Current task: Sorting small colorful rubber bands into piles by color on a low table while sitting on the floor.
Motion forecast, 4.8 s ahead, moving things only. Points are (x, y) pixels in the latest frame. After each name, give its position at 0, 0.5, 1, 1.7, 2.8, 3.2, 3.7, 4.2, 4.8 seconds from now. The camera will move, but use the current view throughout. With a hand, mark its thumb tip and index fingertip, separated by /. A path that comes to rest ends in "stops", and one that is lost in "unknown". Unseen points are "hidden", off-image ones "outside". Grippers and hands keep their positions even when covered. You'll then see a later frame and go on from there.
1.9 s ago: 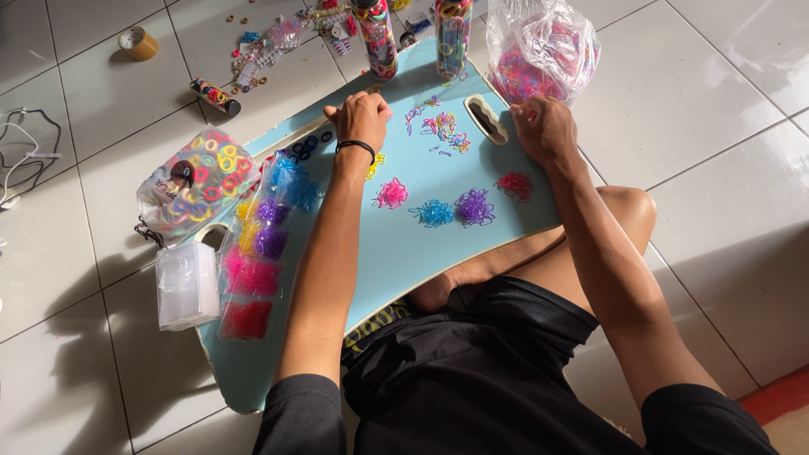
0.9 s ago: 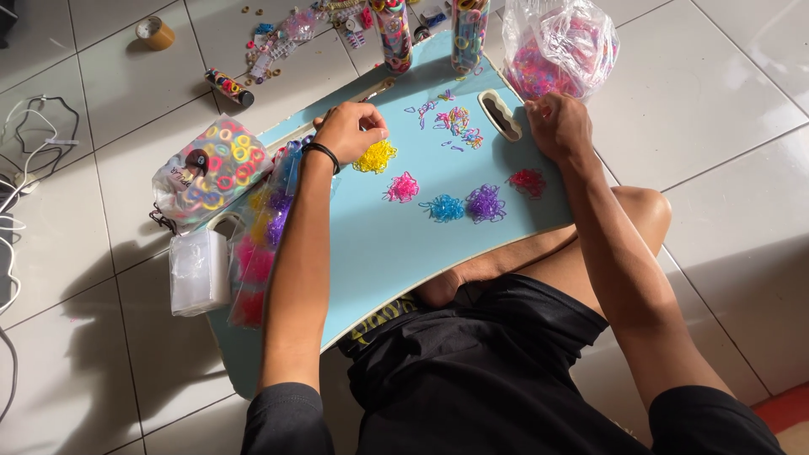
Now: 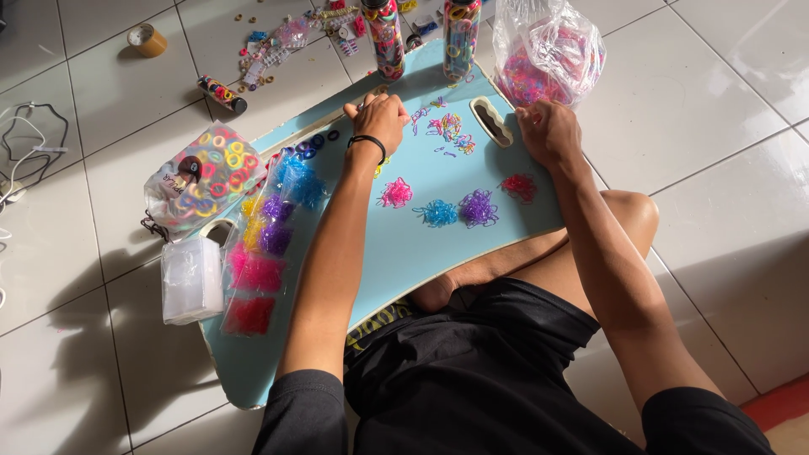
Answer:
small purple rubber band: (449, 154) (449, 154) (449, 154) (449, 154) (449, 154) (449, 154) (453, 155) (452, 156) (478, 195)
left hand: (403, 118)/(402, 121) (463, 171)/(457, 177) (479, 187)/(481, 193) (424, 141)/(443, 137) (446, 150)/(439, 151) (445, 154)/(446, 152) (449, 158)/(449, 151) (440, 158)/(444, 154) (476, 194)/(469, 193)

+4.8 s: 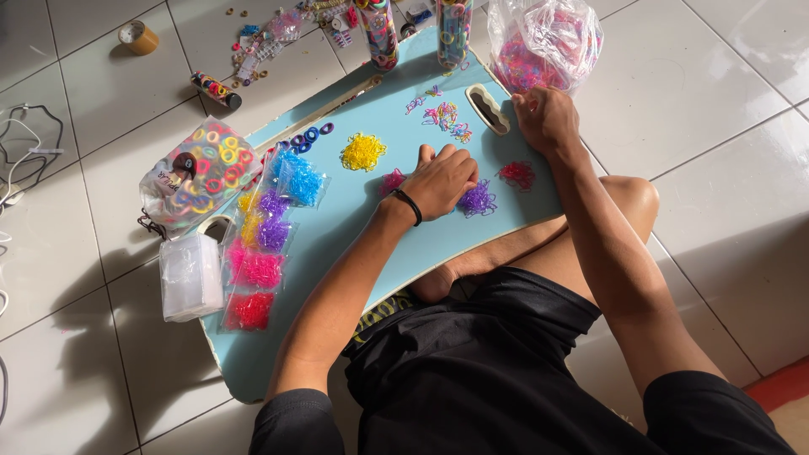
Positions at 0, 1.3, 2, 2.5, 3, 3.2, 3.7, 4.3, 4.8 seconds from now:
small bunch of purple rubber bands: (412, 104) (415, 104) (420, 103) (417, 100) (477, 181) (482, 187) (486, 182) hidden hidden
left hand: (473, 184)/(466, 183) (408, 101)/(409, 104) (415, 97)/(412, 105) (416, 97)/(405, 89) (477, 180)/(472, 171) (481, 188)/(479, 182) (479, 185)/(485, 184) (479, 187)/(487, 173) (402, 116)/(406, 118)

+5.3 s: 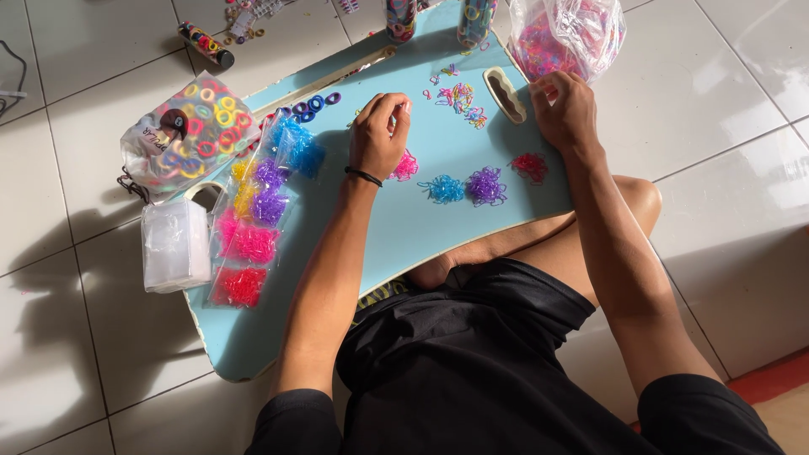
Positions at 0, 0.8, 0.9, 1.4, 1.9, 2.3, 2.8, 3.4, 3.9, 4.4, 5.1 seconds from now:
left hand: (402, 106)/(410, 108) (445, 123)/(440, 107) (444, 123)/(439, 108) (430, 121)/(427, 116) (431, 118)/(425, 123) (431, 119)/(430, 107) (426, 121)/(429, 112) (425, 121)/(427, 113) (416, 108)/(421, 96) stops
right hand: (535, 88)/(535, 89) (533, 83)/(536, 88) (533, 83)/(536, 86) (446, 99)/(443, 89) (441, 93)/(446, 100) (452, 106)/(450, 111) (457, 106)/(456, 109) (443, 116)/(452, 122) (459, 116)/(462, 123) (468, 160)/(477, 158) (485, 157)/(467, 162)

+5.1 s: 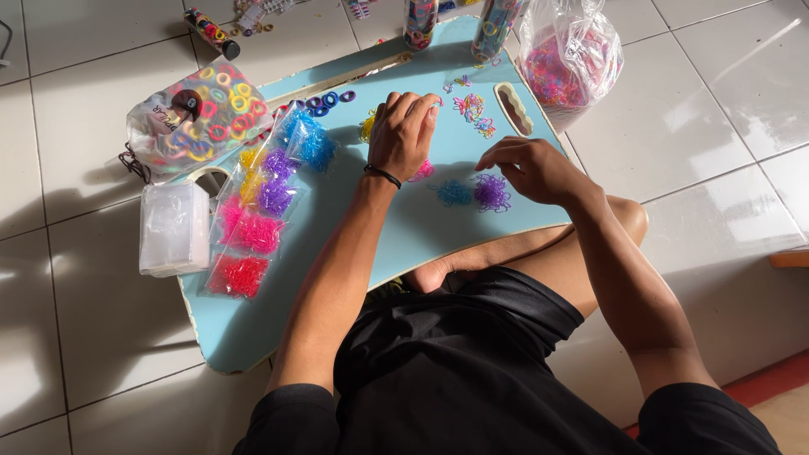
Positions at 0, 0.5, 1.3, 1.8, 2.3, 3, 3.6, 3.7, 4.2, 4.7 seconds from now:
left hand: (434, 110)/(437, 101) (437, 112)/(439, 103) (464, 67)/(459, 71) (467, 69)/(450, 69) (474, 65)/(464, 71) (495, 144)/(491, 147) (465, 107)/(467, 104) (458, 104)/(460, 102) (476, 103)/(464, 103) (464, 94)/(463, 96)
right hand: (498, 165)/(480, 170) (514, 157)/(505, 149) (546, 118)/(540, 116) (543, 125)/(539, 119) (541, 123)/(538, 118) (536, 125)/(537, 118) stops

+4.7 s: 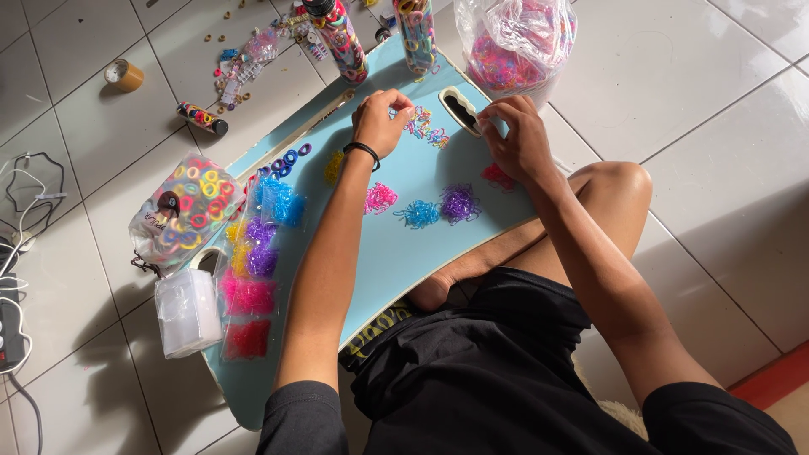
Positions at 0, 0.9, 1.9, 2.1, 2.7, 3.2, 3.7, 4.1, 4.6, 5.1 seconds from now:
left hand: (410, 110)/(410, 112) (421, 139)/(424, 134) (406, 122)/(406, 119) (404, 120)/(406, 118) (401, 115)/(405, 113) (411, 121)/(403, 120) (405, 113)/(399, 114) (405, 120)/(396, 119) (402, 113)/(396, 116) (422, 111)/(408, 114)

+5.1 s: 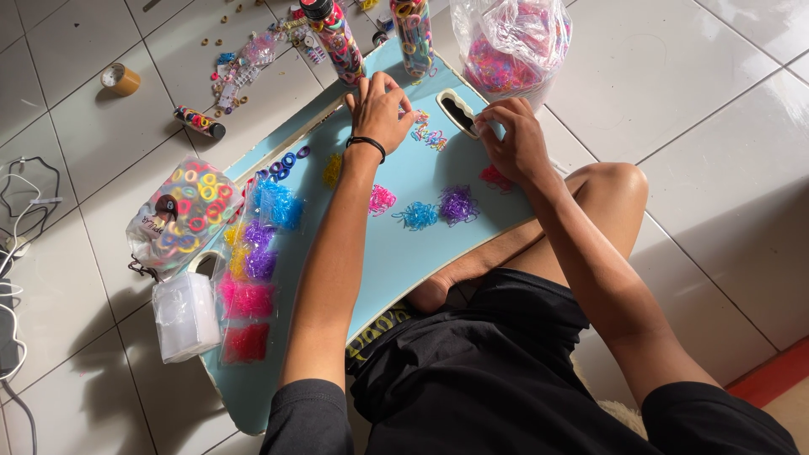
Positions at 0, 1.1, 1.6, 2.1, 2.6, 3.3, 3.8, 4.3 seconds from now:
small purple rubber band: hidden (408, 102) (402, 105) (403, 102) (401, 103) (446, 175) (455, 182) hidden
left hand: (418, 114)/(404, 117) (404, 97)/(404, 100) (403, 105)/(395, 98) (401, 99)/(396, 97) (402, 101)/(396, 99) (447, 178)/(447, 168) (452, 183)/(459, 173) (412, 135)/(411, 130)

